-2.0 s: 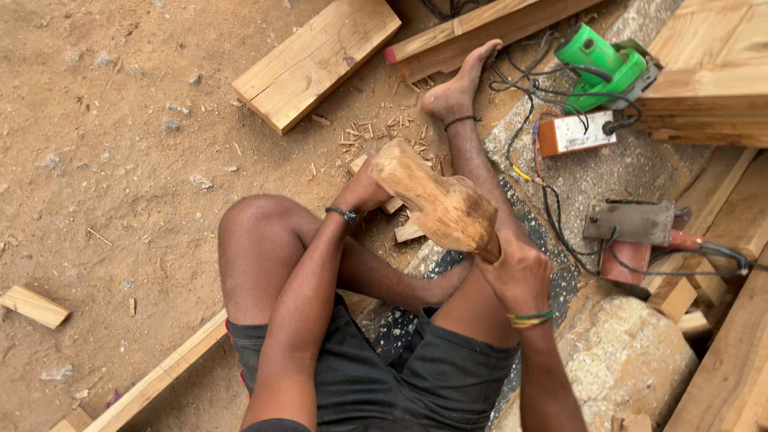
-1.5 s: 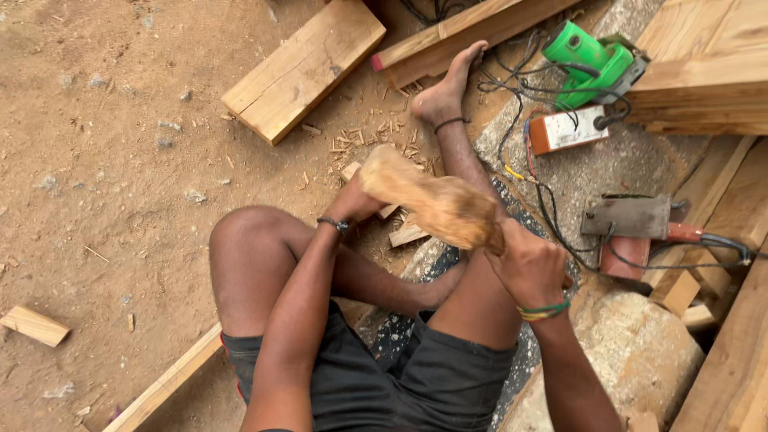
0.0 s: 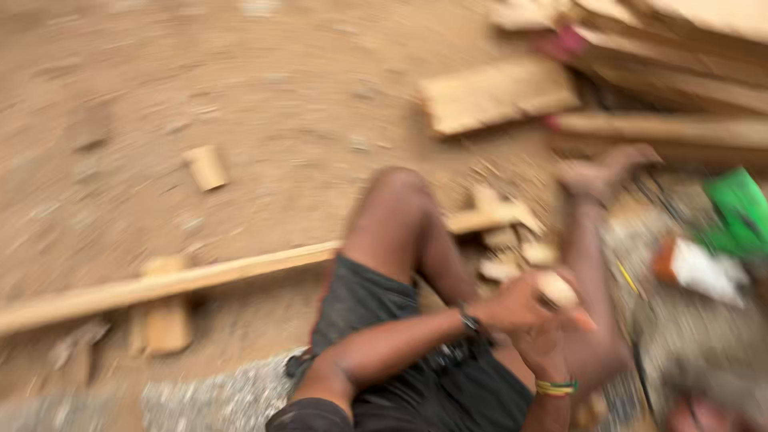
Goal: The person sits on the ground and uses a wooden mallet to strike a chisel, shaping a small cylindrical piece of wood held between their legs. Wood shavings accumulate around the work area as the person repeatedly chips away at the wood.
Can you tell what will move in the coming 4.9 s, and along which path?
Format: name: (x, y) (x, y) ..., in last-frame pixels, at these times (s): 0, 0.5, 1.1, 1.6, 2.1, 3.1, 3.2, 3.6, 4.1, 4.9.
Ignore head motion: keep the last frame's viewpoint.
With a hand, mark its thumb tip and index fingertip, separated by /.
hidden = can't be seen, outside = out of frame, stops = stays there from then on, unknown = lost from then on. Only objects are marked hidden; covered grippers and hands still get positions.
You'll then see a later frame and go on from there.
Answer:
wooden-handled chisel: (552, 294) hidden hidden (592, 350) (591, 391) (555, 301) (551, 304) (519, 233) (520, 245) (509, 256)
long narrow wooden plank: (282, 260) (282, 260) (317, 278) (265, 309) (266, 289) (296, 296) stops
left hand: (578, 325)/(570, 306) (349, 272)/(337, 212) (318, 303)/(322, 261) (312, 308)/(316, 274) (296, 295)/(288, 275) (560, 325)/(578, 290) (560, 327)/(568, 303) (537, 255)/(532, 240) (529, 264)/(526, 251) (520, 274)/(517, 263)
right hand: (525, 319)/(546, 286) (599, 191)/(604, 185) (669, 204)/(639, 207) (525, 346)/(525, 333) (538, 361)/(534, 352) (503, 307)/(506, 305) (498, 302)/(523, 302) (521, 357)/(542, 351) outside outside

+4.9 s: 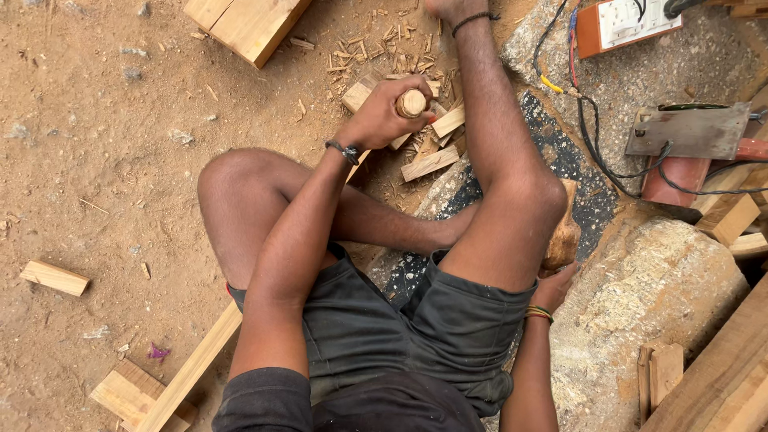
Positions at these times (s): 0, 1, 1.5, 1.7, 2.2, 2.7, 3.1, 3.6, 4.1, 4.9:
wooden mallet: (562, 244) (563, 244) (564, 247) (565, 245) (569, 241) (763, 280) (744, 175) (524, 145) (687, 154) (540, 198)
wooden-handled chisel: (410, 107) (407, 108) (406, 109) (408, 109) (410, 111) (408, 114) (409, 103) (386, 101) (407, 123) (412, 75)
left hand: (434, 118)/(425, 107) (432, 123)/(420, 110) (432, 124)/(418, 110) (433, 125)/(421, 110) (434, 127)/(423, 111) (434, 129)/(419, 115) (435, 117)/(423, 100) (413, 111)/(408, 94) (430, 136)/(417, 124) (434, 84)/(421, 76)
right hand: (541, 263)/(582, 255) (531, 264)/(587, 261) (527, 263)/(585, 262) (527, 263)/(585, 261) (534, 262)/(589, 262) (566, 209)/(671, 186) (479, 161)/(537, 87) (498, 193)/(556, 148) (596, 155)/(594, 165) (513, 238)/(568, 205)

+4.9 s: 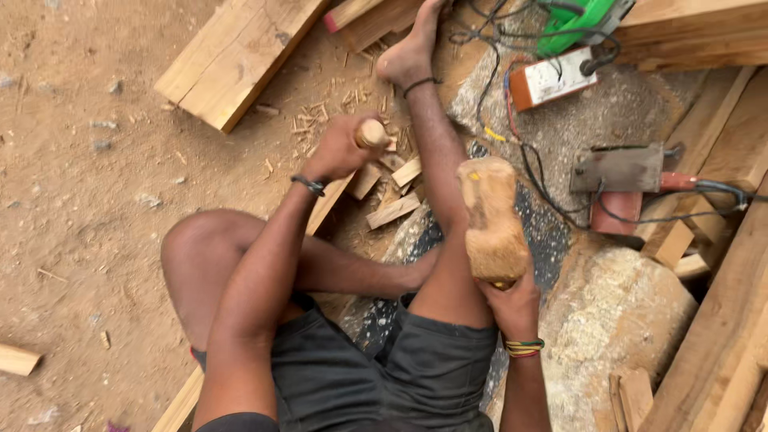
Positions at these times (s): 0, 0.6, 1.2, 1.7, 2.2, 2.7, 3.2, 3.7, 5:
wooden mallet: (494, 238) (515, 228) (510, 224) (532, 228) (551, 231) (674, 190) (445, 151) (668, 199) (529, 245)
wooden-handled chisel: (371, 137) (388, 143) (378, 133) (388, 144) (386, 144) (380, 142) (389, 143) (385, 143) (348, 119)
left hand: (392, 144)/(379, 137) (412, 155)/(396, 148) (403, 145)/(393, 134) (410, 157)/(400, 146) (407, 154)/(397, 146) (403, 156)/(396, 139) (406, 159)/(400, 153) (408, 158)/(398, 145) (379, 123)/(349, 92)
right hand: (476, 275)/(519, 241) (487, 274)/(500, 270) (483, 267)/(497, 260) unknown

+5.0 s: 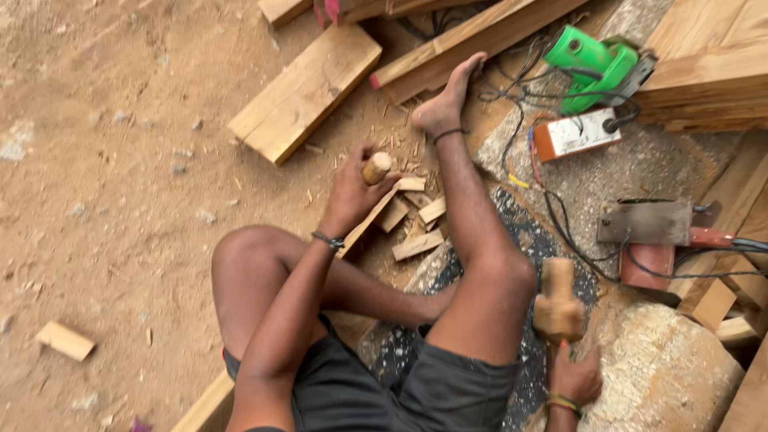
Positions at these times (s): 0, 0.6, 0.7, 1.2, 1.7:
wooden mallet: (558, 312) (591, 313) stops
wooden-handled chisel: (376, 172) (459, 227) (514, 232) (543, 229) (551, 243)
long narrow wooden plank: (216, 392) (216, 392) (216, 392) (216, 392) (240, 384)
left hand: (403, 177)/(379, 151) (474, 236)/(436, 168) (434, 265)/(406, 204) (239, 339)/(214, 319) (249, 362)/(237, 343)
right hand: (559, 338)/(599, 337) (466, 266)/(466, 255) (520, 257)/(514, 257) (537, 252)/(537, 249) (544, 275)/(548, 266)

